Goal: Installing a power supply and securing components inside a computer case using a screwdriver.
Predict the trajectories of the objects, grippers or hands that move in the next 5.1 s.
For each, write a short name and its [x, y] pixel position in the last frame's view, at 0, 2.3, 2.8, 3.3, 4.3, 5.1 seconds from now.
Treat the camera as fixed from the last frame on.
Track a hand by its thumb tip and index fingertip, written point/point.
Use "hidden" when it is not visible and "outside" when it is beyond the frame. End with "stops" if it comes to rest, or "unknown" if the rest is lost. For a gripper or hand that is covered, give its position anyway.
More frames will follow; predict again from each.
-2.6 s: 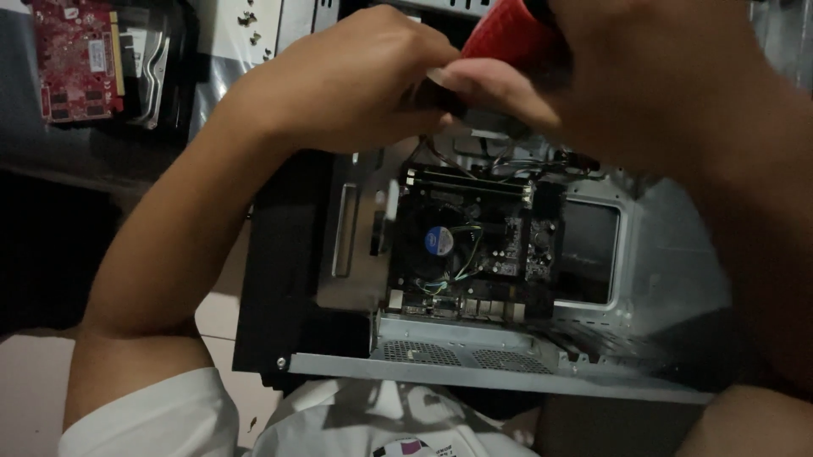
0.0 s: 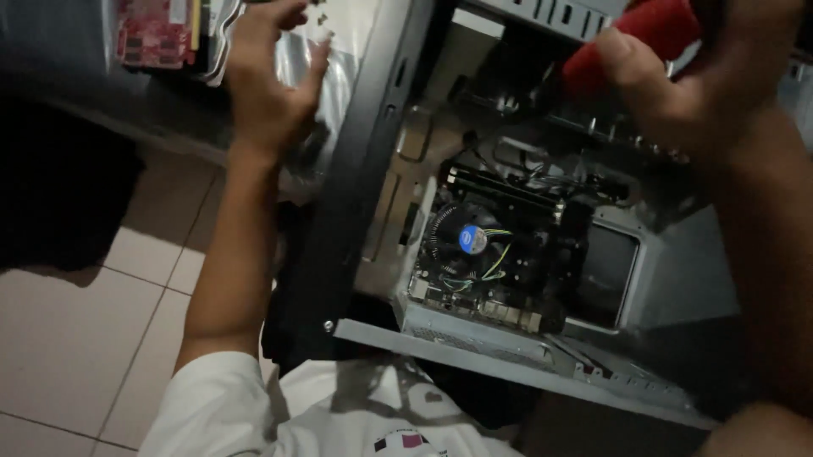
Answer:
red and black screwdriver: [565, 79] hidden hidden [708, 126] hidden hidden
left hand: [315, 40]/[303, 7] outside outside [483, 146]/[488, 117] [462, 194]/[484, 171] [458, 203]/[482, 179]

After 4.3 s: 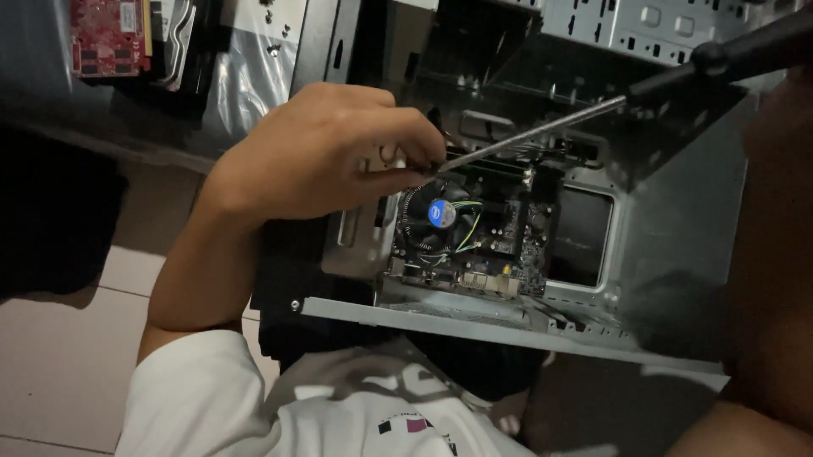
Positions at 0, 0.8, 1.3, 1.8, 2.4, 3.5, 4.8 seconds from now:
red and black screwdriver: hidden hidden [649, 104] [639, 113] [630, 125] [625, 129] [618, 126]
left hand: [415, 180]/[429, 153] [413, 189]/[430, 161] [417, 181]/[426, 156] [416, 168]/[432, 161] [420, 187]/[417, 169] [417, 188]/[417, 173] [413, 191]/[432, 157]

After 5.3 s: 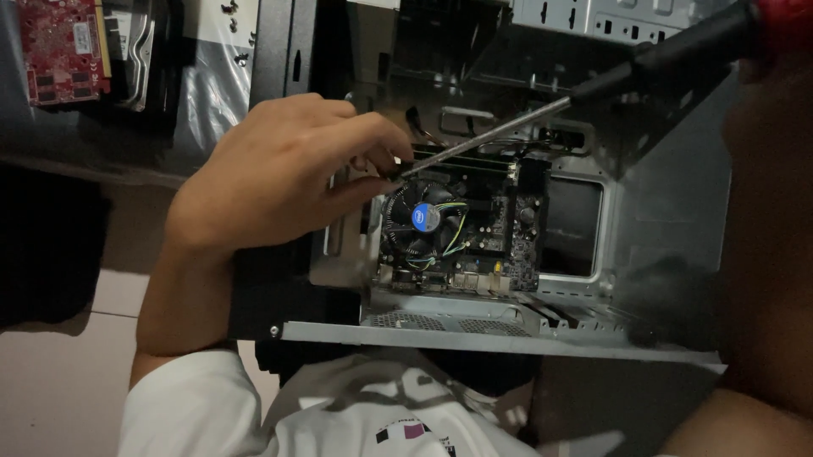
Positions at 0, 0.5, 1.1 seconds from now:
left hand: [382, 185]/[397, 153] [387, 183]/[398, 152] [393, 173]/[382, 163]
right hand: [759, 28]/[777, 20] [756, 27]/[759, 23] [769, 32]/[774, 33]

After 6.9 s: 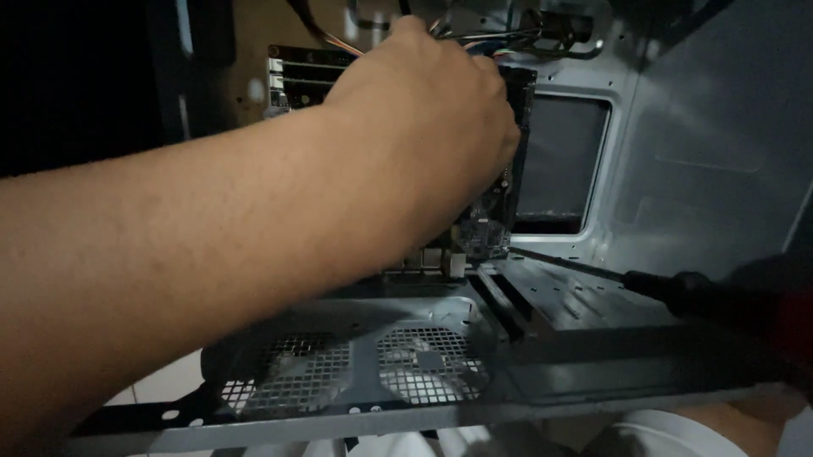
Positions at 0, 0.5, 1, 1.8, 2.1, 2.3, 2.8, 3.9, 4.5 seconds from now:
red and black screwdriver: hidden hidden [687, 200] [705, 248] [708, 233] [709, 225] [700, 222] [708, 220] [717, 213]
left hand: [445, 142]/[444, 135] [440, 142]/[455, 118] [460, 90]/[487, 9] outside outside outside outside outside outside

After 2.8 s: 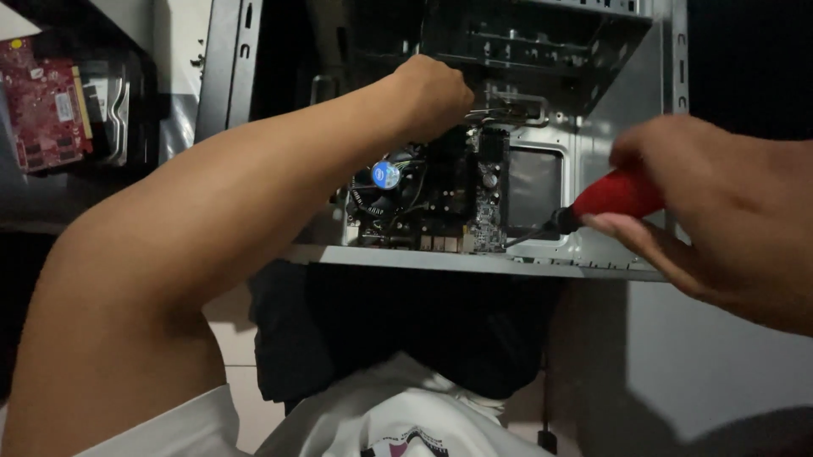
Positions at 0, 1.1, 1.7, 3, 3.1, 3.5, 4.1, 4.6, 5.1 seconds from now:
left hand: [437, 110]/[436, 111] [449, 109]/[441, 110] [456, 112]/[441, 114] [442, 109]/[438, 113] stops
right hand: [615, 220]/[629, 152] [614, 217]/[633, 161] [609, 199]/[655, 149] [612, 207]/[652, 153] [616, 215]/[641, 146] [613, 224]/[620, 162] [616, 230]/[631, 162] [607, 228]/[629, 158] [612, 209]/[646, 159]

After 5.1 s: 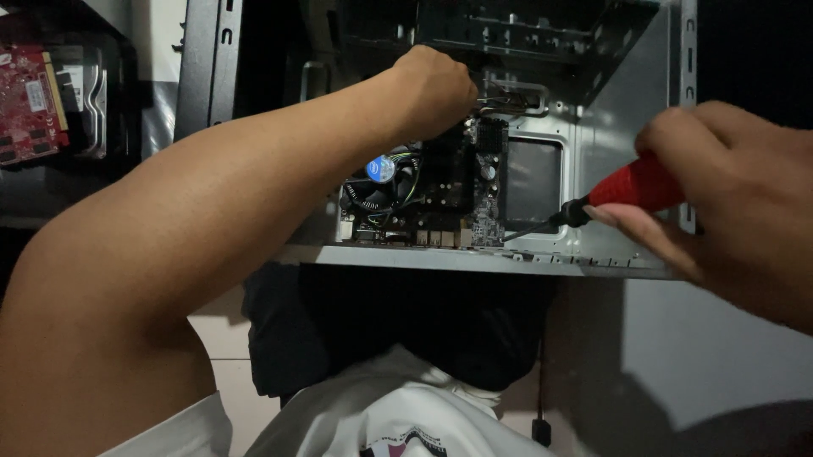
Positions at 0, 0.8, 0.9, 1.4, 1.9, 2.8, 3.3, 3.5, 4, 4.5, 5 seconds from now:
right hand: [618, 210]/[656, 159] [603, 212]/[641, 163] [606, 214]/[635, 161] [621, 219]/[639, 156] [612, 211]/[654, 156] [629, 217]/[634, 149] [608, 197]/[640, 151] [608, 200]/[652, 156] [628, 213]/[645, 151] [609, 206]/[651, 152] [614, 212]/[640, 153]

